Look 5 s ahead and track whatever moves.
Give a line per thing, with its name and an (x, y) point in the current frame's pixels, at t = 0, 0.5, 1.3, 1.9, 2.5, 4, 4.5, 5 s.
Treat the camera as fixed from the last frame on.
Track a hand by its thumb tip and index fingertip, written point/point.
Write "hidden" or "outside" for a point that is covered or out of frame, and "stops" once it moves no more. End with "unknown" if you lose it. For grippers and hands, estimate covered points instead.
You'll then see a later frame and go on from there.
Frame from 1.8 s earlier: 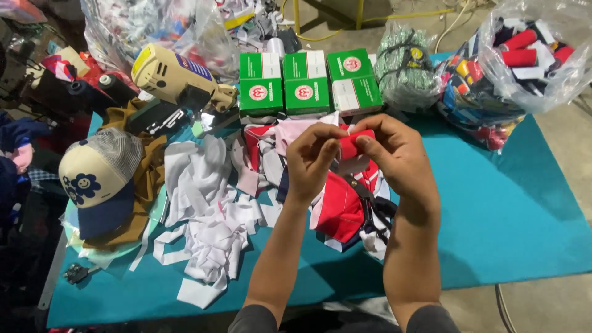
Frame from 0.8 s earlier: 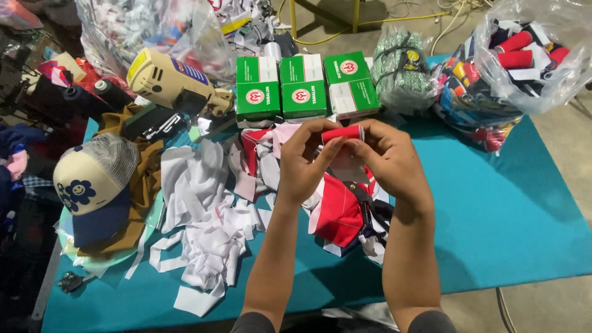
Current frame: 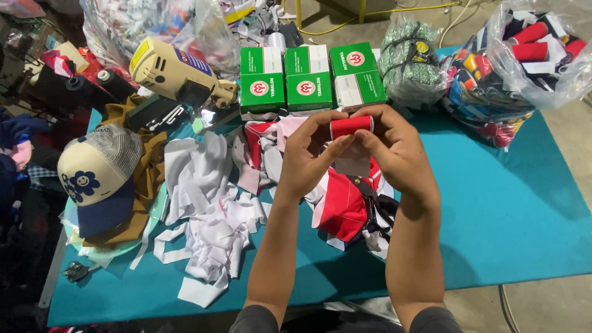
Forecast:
red and white fabric roll: (352, 126) (354, 132) (354, 132) (353, 125) (356, 130) (351, 125) (512, 53) (533, 47)
left hand: (350, 143)/(345, 115) (350, 151)/(343, 113) (346, 140)/(351, 123) (352, 141)/(346, 115) (349, 138)/(346, 117) (345, 137)/(343, 121) (357, 143)/(358, 129) (343, 133)/(346, 122)
right hand: (361, 130)/(352, 113) (365, 132)/(357, 114) (360, 124)/(354, 109) (356, 133)/(364, 108) (362, 130)/(364, 114) (358, 134)/(356, 117) (513, 59)/(542, 45) unknown

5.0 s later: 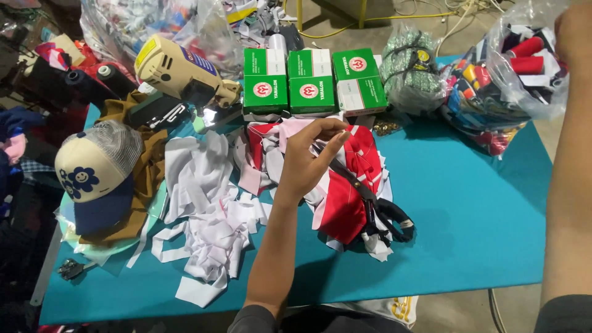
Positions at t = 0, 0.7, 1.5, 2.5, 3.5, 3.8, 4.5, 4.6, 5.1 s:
red and white fabric roll: (529, 58) (554, 48) stops
long red fabric strip with pale pink backing: (253, 151) (253, 151) (271, 139) (352, 175) (392, 176) (376, 196) (347, 183) (344, 174) (331, 180)
left hand: (345, 137)/(347, 127) (347, 128)/(347, 119) (290, 115)/(280, 111) (353, 183)/(358, 154) (306, 168)/(304, 133) (371, 203)/(365, 186) (344, 177)/(345, 165) (337, 165)/(338, 151) (333, 162)/(329, 151)

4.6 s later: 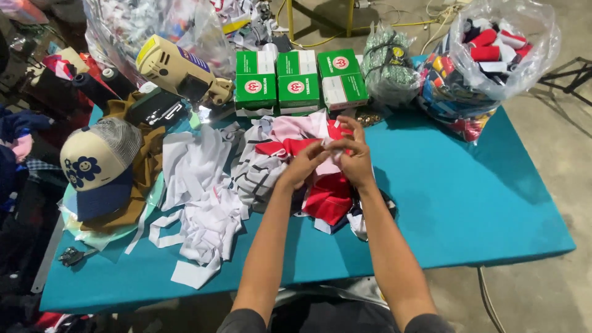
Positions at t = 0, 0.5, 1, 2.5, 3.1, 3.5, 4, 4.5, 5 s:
long red fabric strip with pale pink backing: (329, 157) (318, 163) (328, 154) (316, 133) (323, 122) (328, 127) (329, 127) (326, 125) (326, 123)
left hand: (324, 153)/(326, 141) (321, 150)/(317, 140) (326, 151)/(320, 135) (314, 138)/(314, 115) (324, 125)/(325, 112) (320, 128)/(327, 122) (326, 130)/(329, 121) (323, 122)/(326, 119) (323, 123)/(327, 116)
right hand: (331, 147)/(326, 146) (334, 158)/(328, 144) (335, 140)/(336, 157) (326, 136)/(326, 129) (338, 122)/(335, 119) (348, 127)/(342, 123) (336, 129)/(337, 118) (340, 122)/(335, 123) (339, 125)/(336, 119)

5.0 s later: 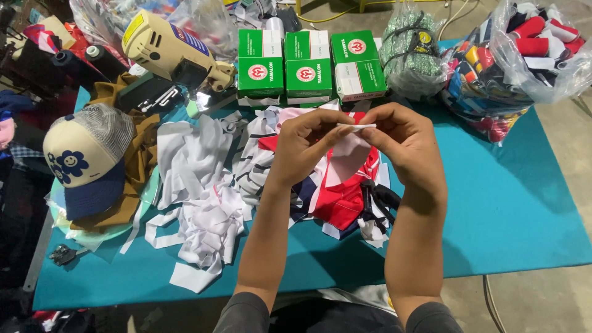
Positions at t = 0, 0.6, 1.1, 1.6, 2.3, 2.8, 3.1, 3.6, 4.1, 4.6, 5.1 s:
left hand: (347, 129)/(352, 121) (348, 135)/(356, 118) (352, 132)/(355, 120) (350, 128)/(355, 118) (355, 128)/(357, 119) (352, 127)/(354, 116) (353, 129)/(356, 116) (353, 131)/(354, 118) (348, 142)/(355, 128) (350, 127)/(354, 119) (350, 130)/(353, 120)
right hand: (364, 130)/(360, 122) (366, 131)/(363, 117) (366, 127)/(365, 118) (363, 126)/(360, 122) (364, 127)/(363, 120) (362, 130)/(360, 124) (362, 129)/(361, 120) (366, 126)/(364, 115) (384, 123)/(367, 123) (363, 132)/(361, 118) (364, 129)/(360, 118)

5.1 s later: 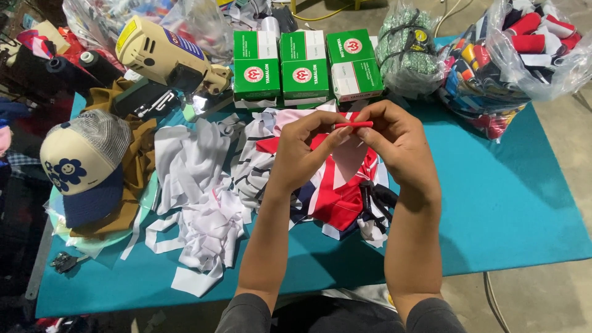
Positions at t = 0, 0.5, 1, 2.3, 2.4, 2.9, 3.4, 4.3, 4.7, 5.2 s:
long red fabric strip with pale pink backing: (353, 127) (355, 139) (355, 131) (356, 130) (357, 130) (357, 139) (352, 131) (355, 139) (352, 133) (356, 129)
left hand: (347, 132)/(350, 122) (342, 143)/(353, 132) (346, 132)/(349, 120) (349, 132)/(352, 121) (349, 134)/(352, 122) (358, 156)/(358, 132) (346, 135)/(347, 122) (344, 146)/(350, 131) (348, 140)/(351, 124) (347, 135)/(352, 119)
right hand: (361, 130)/(357, 120) (375, 134)/(360, 128) (360, 134)/(358, 120) (360, 139)/(359, 125) (364, 137)/(361, 125) (371, 134)/(366, 129) (360, 138)/(358, 126) (367, 140)/(359, 131) (366, 136)/(360, 121) (357, 133)/(354, 101)

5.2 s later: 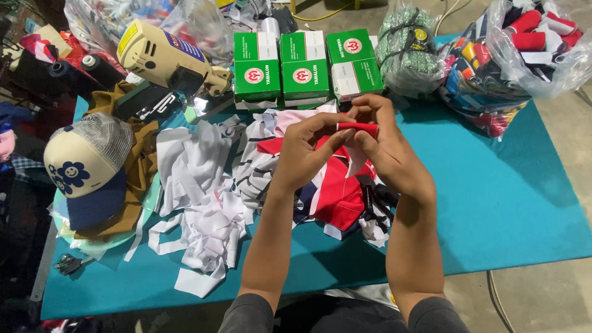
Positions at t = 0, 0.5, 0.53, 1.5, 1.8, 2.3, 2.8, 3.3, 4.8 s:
long red fabric strip with pale pink backing: (357, 129) (385, 110) (396, 105) (494, 108) (410, 118) (370, 138) (365, 130) stops
left hand: (348, 134)/(352, 118) (365, 152)/(366, 128) (365, 154)/(367, 134) (274, 120)/(267, 99) (347, 145)/(343, 107) (349, 142)/(357, 126) (356, 141)/(355, 125) (353, 134)/(357, 117) (356, 136)/(361, 116)
right hand: (357, 132)/(355, 100) (393, 120)/(394, 109) (404, 116)/(405, 106) (538, 107)/(540, 111) (421, 124)/(422, 111) (381, 143)/(377, 128) (370, 133)/(368, 115) (368, 130)/(365, 121) (372, 130)/(371, 119)

